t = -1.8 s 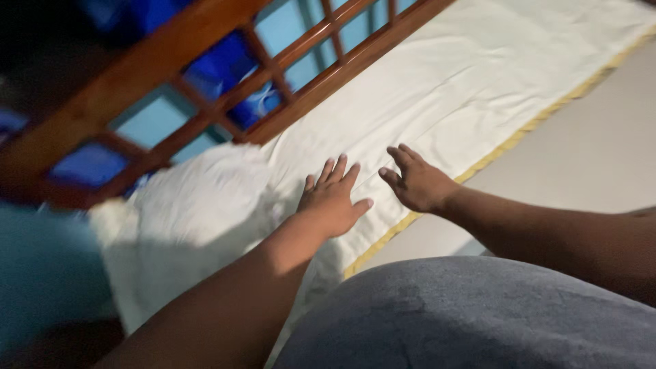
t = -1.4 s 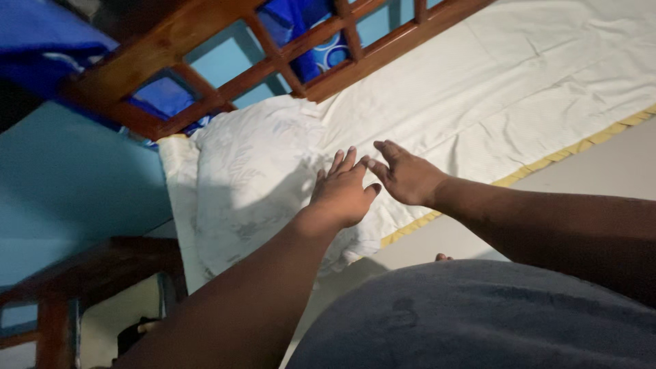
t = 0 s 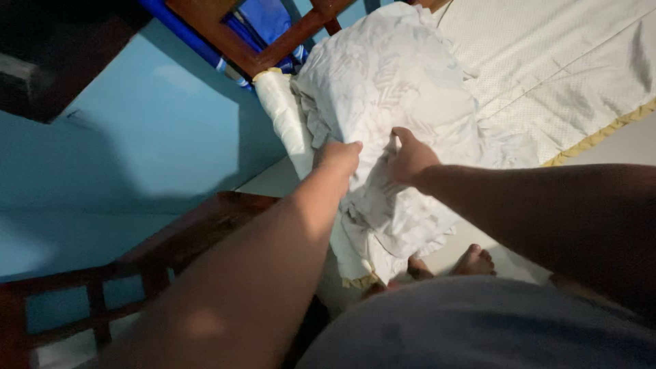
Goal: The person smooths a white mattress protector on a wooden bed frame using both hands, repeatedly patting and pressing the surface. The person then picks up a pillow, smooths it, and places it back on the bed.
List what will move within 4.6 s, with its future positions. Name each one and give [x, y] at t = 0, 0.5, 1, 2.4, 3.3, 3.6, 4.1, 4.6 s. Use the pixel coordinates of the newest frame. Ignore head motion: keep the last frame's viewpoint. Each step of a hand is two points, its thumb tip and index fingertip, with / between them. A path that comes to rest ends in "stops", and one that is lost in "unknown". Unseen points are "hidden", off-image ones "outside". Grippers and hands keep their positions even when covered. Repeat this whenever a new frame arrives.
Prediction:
white ruffled pillow: [395, 128] [364, 108] [336, 96] [362, 81] [387, 50] [364, 79] [365, 91] [420, 61]
left hand: [360, 144]/[352, 152] [297, 82]/[307, 100] [283, 44]/[286, 35] [293, 34]/[280, 34] [327, 19]/outside [314, 41]/[289, 2] [302, 25]/[285, 23] [389, 48]/[391, 21]
right hand: [390, 159]/[398, 130] [388, 134]/[401, 122] [408, 135]/[406, 138] [385, 130]/[381, 131] [392, 55]/[412, 42] [369, 136]/[392, 143] [391, 97]/[406, 94] [405, 51]/[414, 49]

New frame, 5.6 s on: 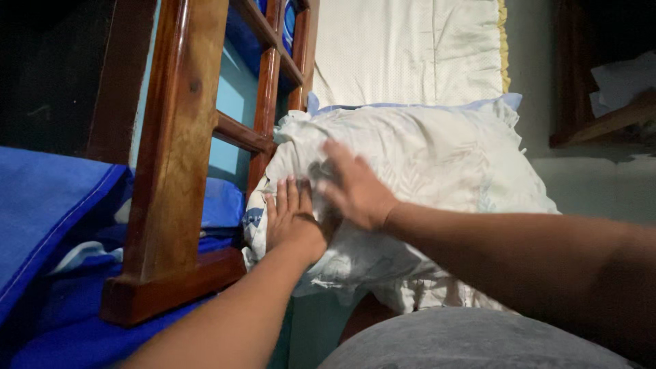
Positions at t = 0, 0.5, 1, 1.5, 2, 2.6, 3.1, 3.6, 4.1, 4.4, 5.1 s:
white ruffled pillow: [400, 195] [400, 195] [400, 195] [369, 243] [350, 308] [355, 346] outside outside outside outside outside
left hand: [333, 214]/[303, 177] [322, 252]/[307, 195] [330, 225]/[310, 193] [337, 265]/[308, 230] outside/[350, 365] outside outside outside/[362, 354] outside/[393, 349] outside outside/[300, 368]
right hand: [326, 186]/[333, 148] [308, 223]/[306, 180] [334, 240]/[326, 201] [403, 211]/[416, 182] [457, 284]/[462, 269] [488, 353]/[502, 349] [498, 340]/[501, 345] outside outside outside outside

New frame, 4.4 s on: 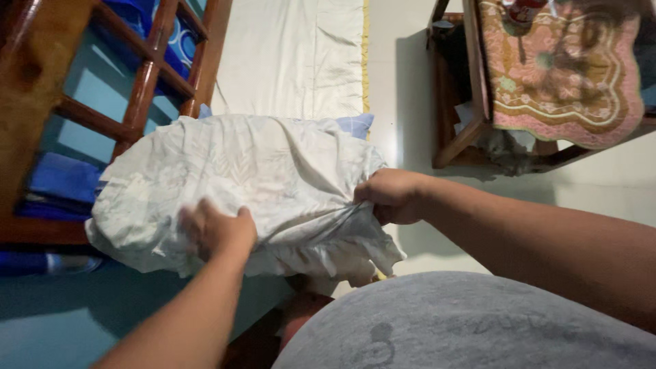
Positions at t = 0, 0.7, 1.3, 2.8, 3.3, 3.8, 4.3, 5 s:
white ruffled pillow: [241, 193] [250, 207] [263, 195] [216, 190] stops
left hand: [242, 213]/[199, 200] [248, 226]/[249, 230] [255, 214]/[260, 210] [294, 160]/[265, 96] [303, 166]/[285, 81] [290, 148]/[271, 64] [281, 145]/[254, 62] [278, 139]/[241, 54]
right hand: [355, 199]/[349, 201] [365, 199]/[372, 196] [262, 194]/[264, 184] [277, 131]/[293, 110] [294, 117]/[309, 73] [306, 136]/[297, 70] [279, 147]/[269, 77] [277, 135]/[276, 62]

